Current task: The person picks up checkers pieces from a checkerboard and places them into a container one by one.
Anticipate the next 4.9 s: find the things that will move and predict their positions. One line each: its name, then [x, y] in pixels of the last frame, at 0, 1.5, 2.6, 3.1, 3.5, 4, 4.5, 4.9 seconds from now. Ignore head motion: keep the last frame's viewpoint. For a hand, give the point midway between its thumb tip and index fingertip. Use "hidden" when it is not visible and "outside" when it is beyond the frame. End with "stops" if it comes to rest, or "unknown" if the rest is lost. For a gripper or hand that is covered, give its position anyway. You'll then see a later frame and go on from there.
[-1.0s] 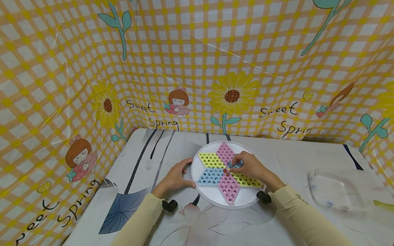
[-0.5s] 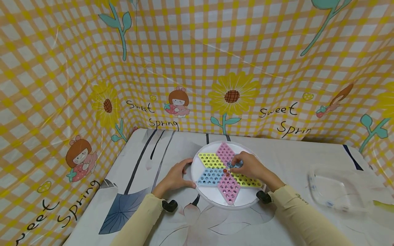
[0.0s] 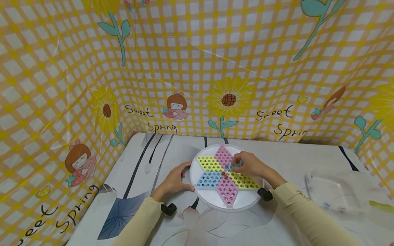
light blue marble: [229, 167] [237, 155] [276, 156] [297, 159] [314, 165] [320, 170] [320, 174] [318, 180]
right hand: [242, 167] [246, 156] [285, 157] [306, 161] [322, 167] [327, 172] [326, 176] [324, 181]

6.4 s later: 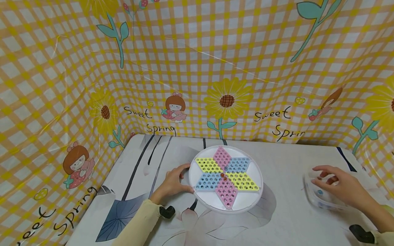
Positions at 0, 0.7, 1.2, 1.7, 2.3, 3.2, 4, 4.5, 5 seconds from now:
right hand: [320, 174] [310, 164] [290, 158] [272, 153] [255, 151] [239, 154] [235, 161] [234, 166] [235, 167]

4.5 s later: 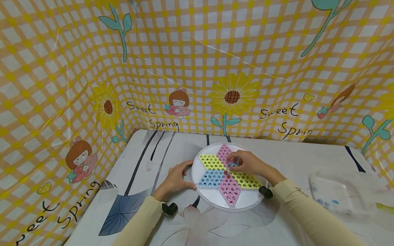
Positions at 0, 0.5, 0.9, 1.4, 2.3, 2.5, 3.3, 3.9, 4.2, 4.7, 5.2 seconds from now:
blue glass marble: [230, 166] [229, 166] [229, 166] [229, 166] [231, 161] [232, 161] [251, 161] [279, 165] [295, 168] [320, 173] [324, 175]
right hand: [238, 164] [239, 165] [239, 165] [239, 166] [241, 162] [241, 162] [261, 162] [289, 167] [304, 170] [327, 174] [331, 176]

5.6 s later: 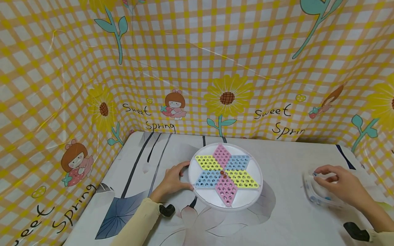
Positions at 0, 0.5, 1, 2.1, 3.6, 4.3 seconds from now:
right hand: [321, 176] [321, 176] [321, 174] [315, 165] [274, 154] [255, 155]

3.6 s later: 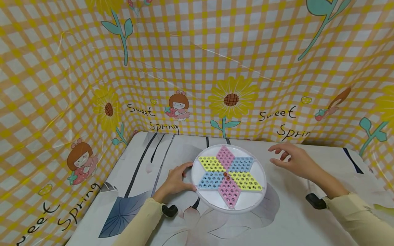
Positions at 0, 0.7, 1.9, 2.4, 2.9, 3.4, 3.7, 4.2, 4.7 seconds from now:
red marble: [228, 178] [228, 178] [228, 178] [228, 178] [227, 177] [227, 177] [227, 177] [228, 175] [226, 167]
right hand: [278, 156] [259, 157] [240, 170] [238, 175] [237, 177] [238, 178] [238, 178] [238, 176] [236, 168]

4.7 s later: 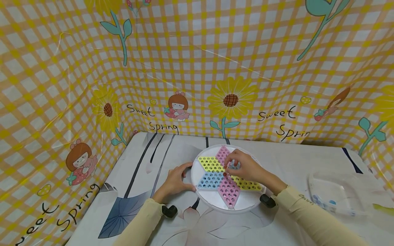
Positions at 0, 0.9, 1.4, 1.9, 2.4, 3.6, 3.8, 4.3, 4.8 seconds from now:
red marble: [225, 167] [230, 167] [252, 168] [282, 169] [310, 171] [317, 174] [317, 176] [317, 179] [316, 180]
right hand: [236, 168] [240, 168] [261, 169] [290, 170] [317, 172] [323, 175] [323, 176] stops

